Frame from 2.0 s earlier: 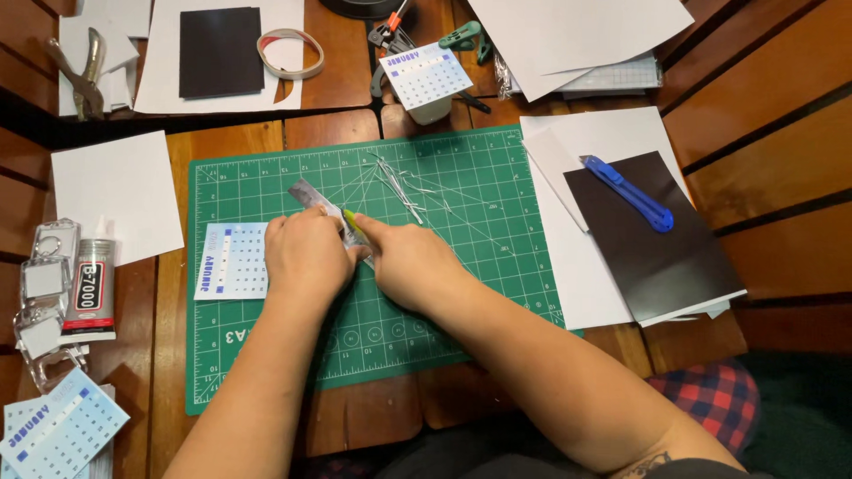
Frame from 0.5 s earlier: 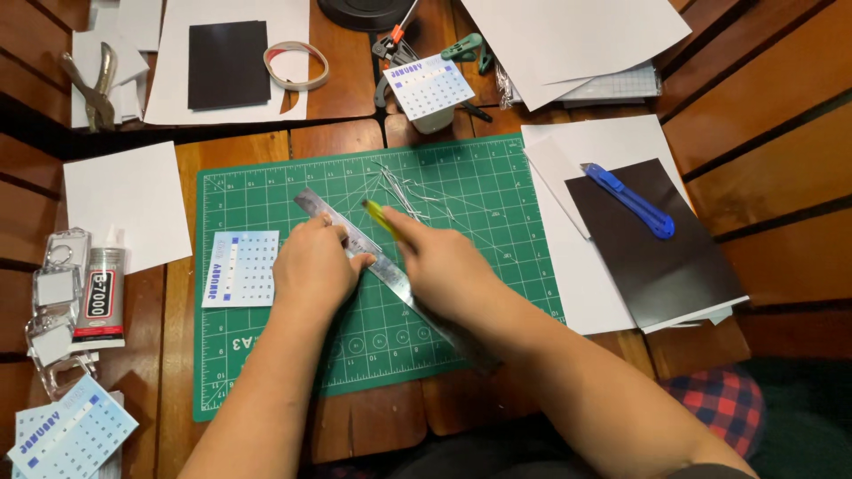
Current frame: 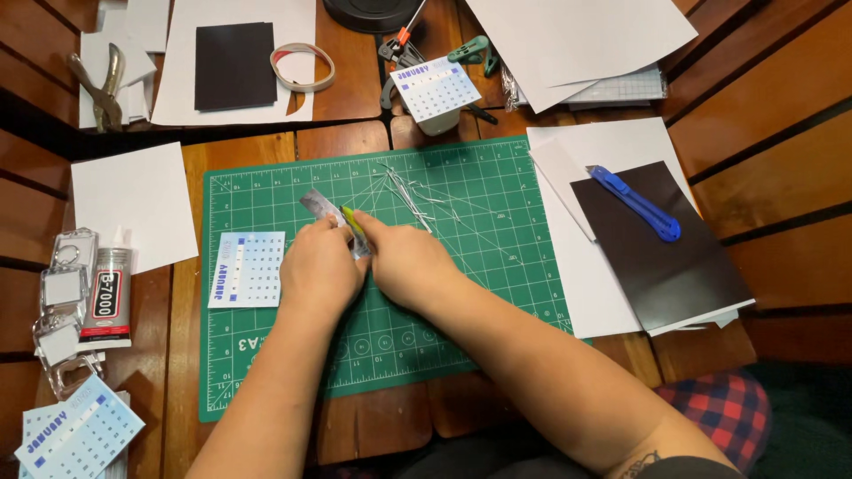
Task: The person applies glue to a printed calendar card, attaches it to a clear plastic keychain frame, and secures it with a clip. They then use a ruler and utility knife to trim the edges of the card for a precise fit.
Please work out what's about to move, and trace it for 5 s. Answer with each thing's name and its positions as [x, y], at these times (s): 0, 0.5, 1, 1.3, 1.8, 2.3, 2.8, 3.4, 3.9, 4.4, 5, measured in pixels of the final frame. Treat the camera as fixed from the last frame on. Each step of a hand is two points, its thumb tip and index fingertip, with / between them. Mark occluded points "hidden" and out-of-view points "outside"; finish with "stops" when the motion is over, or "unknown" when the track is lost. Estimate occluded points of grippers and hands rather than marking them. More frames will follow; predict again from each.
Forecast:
steel ruler: [367, 254] [363, 250] [376, 270] [389, 276] [392, 278] [395, 277] [394, 277] [400, 280] stops
yellow-green utility knife: [354, 222] [351, 220] [363, 233] [377, 244] [396, 260] [431, 260] [389, 247] [440, 219] [517, 195] [503, 211] [518, 225]
left hand: [365, 266]/[352, 244] [366, 257]/[352, 243] [363, 261]/[353, 246] [366, 263]/[351, 243] [371, 263]/[352, 244] [372, 264]/[352, 244] [371, 264]/[351, 245] [373, 266]/[351, 240] [374, 263]/[349, 233] [373, 259]/[348, 235] [296, 267]/[312, 245]
right hand: [376, 246]/[356, 216] [370, 252]/[353, 218] [388, 257]/[367, 231] [403, 268]/[381, 245] [426, 289]/[399, 262] [448, 279]/[420, 247] [406, 267]/[387, 237] [446, 233]/[443, 199] [513, 191]/[508, 222] [502, 217]/[515, 193] [438, 327]/[438, 280]

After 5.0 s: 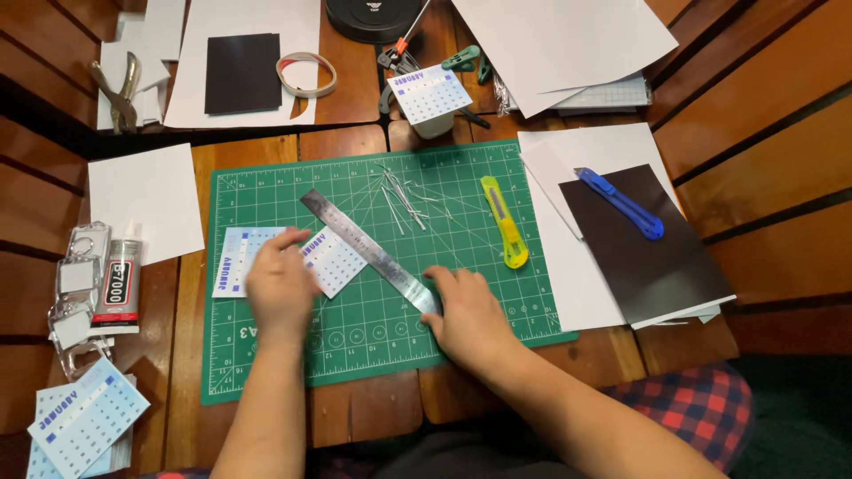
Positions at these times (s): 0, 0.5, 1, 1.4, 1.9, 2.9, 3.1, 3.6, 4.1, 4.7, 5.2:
steel ruler: [394, 273] [408, 250] [409, 233] [406, 232] [412, 253] [437, 280] stops
blue January calendar card: [333, 259] [345, 247] [345, 256] [345, 250] [372, 273] [419, 234] [425, 235] [428, 238] [431, 237] [427, 236] [424, 235]
left hand: [293, 259]/[308, 239] [359, 275]/[319, 223] [338, 231]/[338, 234] [334, 222]/[335, 227] [375, 245]/[377, 225] [397, 243]/[368, 192] [404, 244]/[371, 192] [404, 246]/[368, 192] [376, 251]/[360, 201] [394, 255]/[364, 193] [392, 255]/[358, 193]
right hand: [429, 320]/[428, 274] [440, 286]/[441, 284] [448, 279]/[446, 277] [446, 281]/[445, 276] [441, 285]/[436, 258] [459, 254]/[464, 229] [462, 260]/[475, 225] [468, 268]/[481, 236] [468, 263]/[479, 246] [468, 272]/[482, 238] [469, 264]/[480, 242]

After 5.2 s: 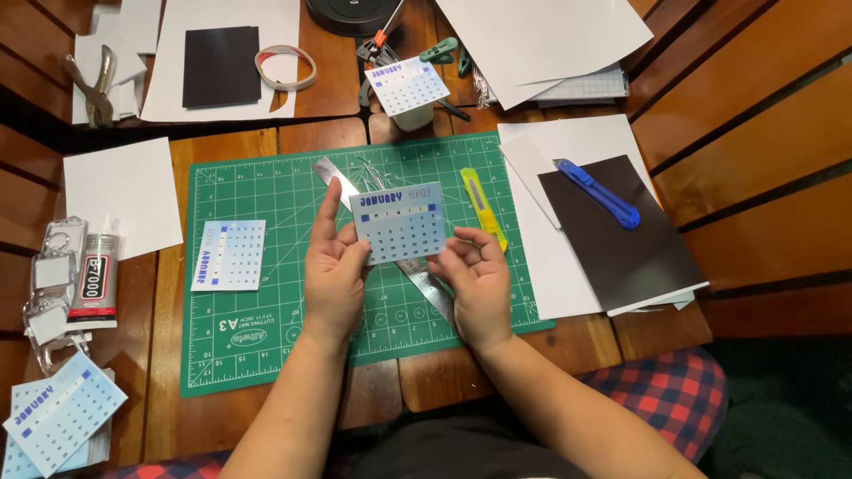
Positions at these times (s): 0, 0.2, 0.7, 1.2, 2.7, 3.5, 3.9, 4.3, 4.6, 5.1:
steel ruler: [409, 266] [409, 266] [409, 266] [390, 246] [365, 258] [362, 252] stops
blue January calendar card: [398, 224] [401, 234] [389, 282] [319, 245] [310, 233] [319, 242] stops
left hand: [368, 245]/[333, 183] [361, 246]/[320, 183] [362, 286]/[350, 221] [215, 237]/[265, 224] [326, 226]/[309, 203] [344, 243]/[323, 212] stops
right hand: [446, 253]/[456, 231] [442, 248]/[449, 231] [418, 283]/[415, 253] [436, 311]/[437, 270] [415, 310]/[407, 289] [413, 331]/[406, 281] [414, 328]/[407, 281] [408, 328]/[406, 284] stops

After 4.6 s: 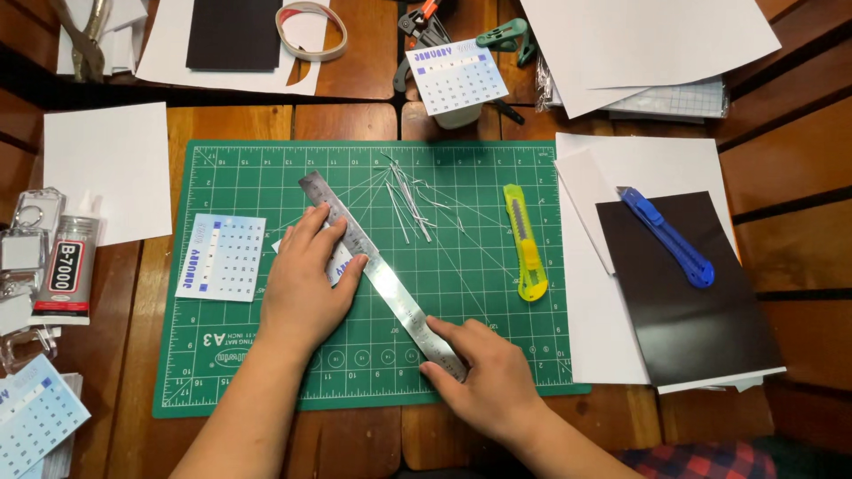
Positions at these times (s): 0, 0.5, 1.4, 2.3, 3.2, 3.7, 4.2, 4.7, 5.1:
yellow-green utility knife: [524, 243] [524, 243] [524, 243] [524, 243] [524, 243] [524, 243] [528, 231] [489, 248] [505, 244]
blue January calendar card: [337, 258] [338, 259] [338, 260] [338, 259] [282, 245] stops
left hand: [361, 259]/[345, 221] [363, 259]/[346, 222] [362, 259]/[346, 222] [362, 259]/[345, 222] [367, 254]/[345, 241] [367, 258]/[347, 235] stops
right hand: [425, 367]/[428, 318] [426, 366]/[430, 316] [427, 364]/[429, 316] [428, 364]/[430, 316] [433, 359]/[444, 311] [574, 245]/[588, 220] [519, 250]/[539, 219] [492, 262]/[487, 219] [506, 254]/[490, 227]

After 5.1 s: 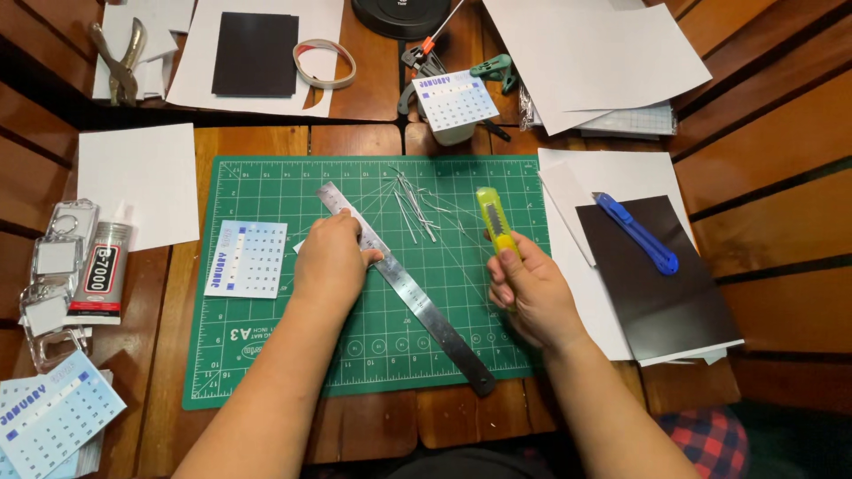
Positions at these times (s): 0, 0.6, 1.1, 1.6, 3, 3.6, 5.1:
steel ruler: [405, 283] [404, 285] [382, 269] [370, 248] [371, 251] [390, 276] [403, 285]
yellow-green utility knife: [502, 239] [432, 243] [371, 223] [366, 221] [370, 226] [385, 241] [429, 277]
right hand: [503, 249]/[488, 228] [434, 264]/[429, 223] [386, 249]/[372, 212] [380, 250]/[367, 215] [391, 255]/[373, 224] [409, 271]/[389, 245] [441, 292]/[421, 260]

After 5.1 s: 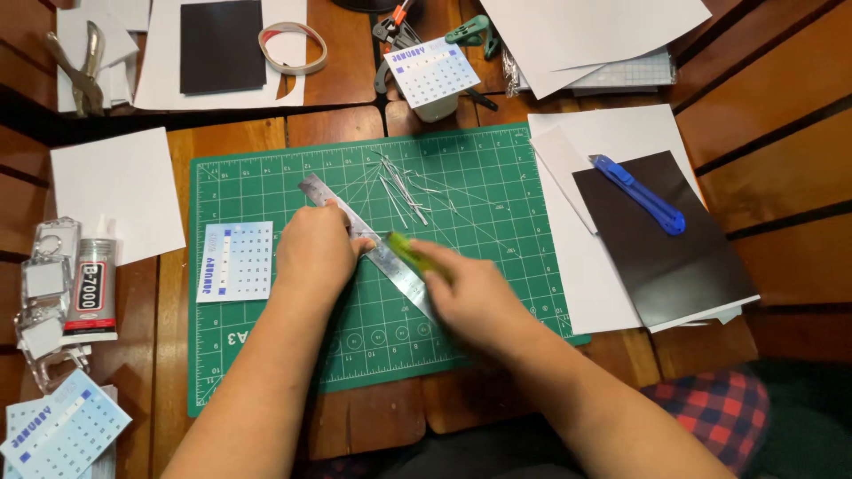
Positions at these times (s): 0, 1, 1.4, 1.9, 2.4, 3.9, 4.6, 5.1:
steel ruler: [398, 271] [397, 274] [371, 256] [355, 235] [354, 233] [394, 272] [395, 272] [360, 239]
yellow-green utility knife: [418, 262] [440, 151] [357, 209] [350, 207] [346, 205] [390, 247] [390, 214] [353, 210]
left hand: [365, 251]/[344, 230] [366, 250]/[346, 229] [363, 251]/[347, 229] [359, 249]/[349, 230] [353, 236]/[346, 228] [365, 249]/[344, 230] [367, 249]/[346, 228] [360, 249]/[347, 231]
right hand: [433, 276]/[410, 245] [431, 189]/[418, 153] [377, 232]/[361, 206] [369, 231]/[355, 204] [369, 233]/[353, 205] [417, 275]/[396, 250] [410, 240]/[391, 211] [375, 234]/[356, 204]

